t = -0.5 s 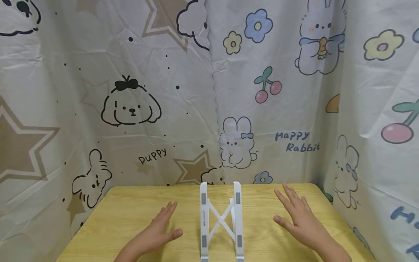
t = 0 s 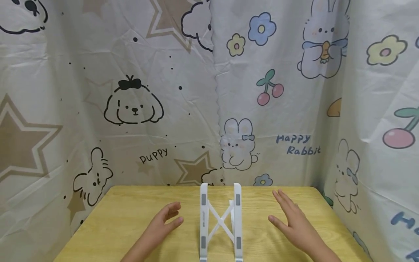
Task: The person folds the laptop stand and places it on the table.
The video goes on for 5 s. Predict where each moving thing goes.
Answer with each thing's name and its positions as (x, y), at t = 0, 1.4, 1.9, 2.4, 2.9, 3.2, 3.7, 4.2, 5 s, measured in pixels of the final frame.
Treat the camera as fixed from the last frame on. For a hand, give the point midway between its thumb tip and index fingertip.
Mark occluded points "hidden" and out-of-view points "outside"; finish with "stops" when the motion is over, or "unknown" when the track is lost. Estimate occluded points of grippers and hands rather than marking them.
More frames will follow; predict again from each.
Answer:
left hand: (183, 208) (201, 224) (203, 223) (203, 224) (204, 223) (205, 222) (208, 221) (211, 219) (215, 218)
right hand: (268, 201) (243, 219) (239, 223) (239, 223) (239, 223) (237, 222) (236, 222) (233, 221) (230, 220)

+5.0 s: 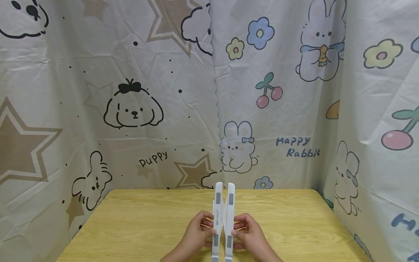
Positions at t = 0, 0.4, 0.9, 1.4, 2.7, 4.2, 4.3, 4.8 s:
white folding laptop stand: (224, 221) (224, 222) (224, 223) (225, 222) (224, 222) (233, 220) stops
left hand: (215, 222) (217, 222) (218, 222) (218, 222) (217, 246) stops
right hand: (230, 223) (230, 222) (229, 222) (228, 221) (232, 182) (242, 187) stops

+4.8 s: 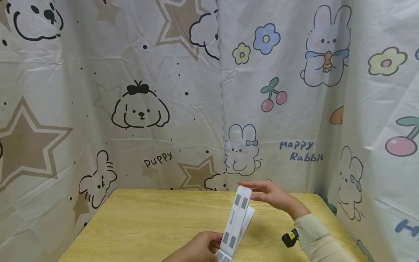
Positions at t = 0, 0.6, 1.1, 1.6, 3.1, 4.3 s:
white folding laptop stand: (236, 223) (241, 225) (242, 227) stops
left hand: (222, 247) (224, 249) (227, 250) (227, 246) (228, 225) (259, 200)
right hand: (243, 188) (249, 191) (251, 193) (257, 196) (258, 200) (272, 228)

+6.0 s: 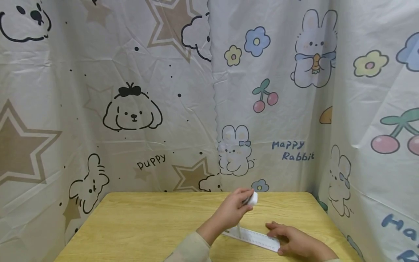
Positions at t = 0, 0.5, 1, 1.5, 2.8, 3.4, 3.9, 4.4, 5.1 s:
left hand: (252, 196) (252, 196) (252, 196) (251, 197) (249, 196) (246, 195) (245, 196) (243, 196) (239, 196)
right hand: (269, 241) (269, 240) (269, 242) (269, 242) (264, 245) (257, 247) (250, 247) (246, 247) (241, 248)

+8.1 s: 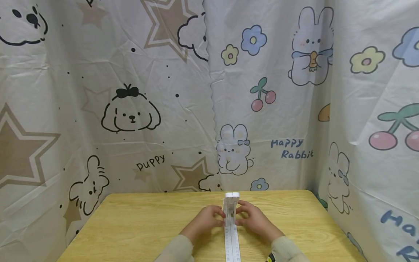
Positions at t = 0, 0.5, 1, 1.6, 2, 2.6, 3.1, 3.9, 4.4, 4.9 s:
left hand: (224, 218) (225, 222) (226, 224) (225, 223) (225, 222) (224, 216) (223, 209) (226, 209) (227, 210) (226, 214)

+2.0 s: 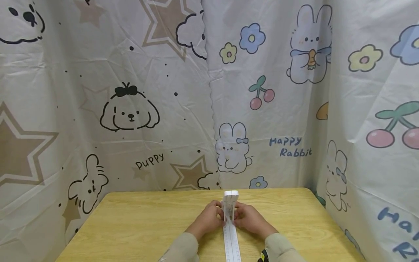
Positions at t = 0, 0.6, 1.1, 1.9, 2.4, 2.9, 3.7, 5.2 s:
white folding laptop stand: (230, 222) (230, 223) (230, 223) (230, 222) (230, 224) (231, 225) (231, 229) (230, 231)
left hand: (224, 220) (223, 214) (222, 207) (225, 207) (226, 208) (225, 212) (225, 218) (225, 221)
right hand: (233, 220) (232, 216) (232, 210) (230, 206) (230, 208) (230, 208) (230, 214) (230, 219)

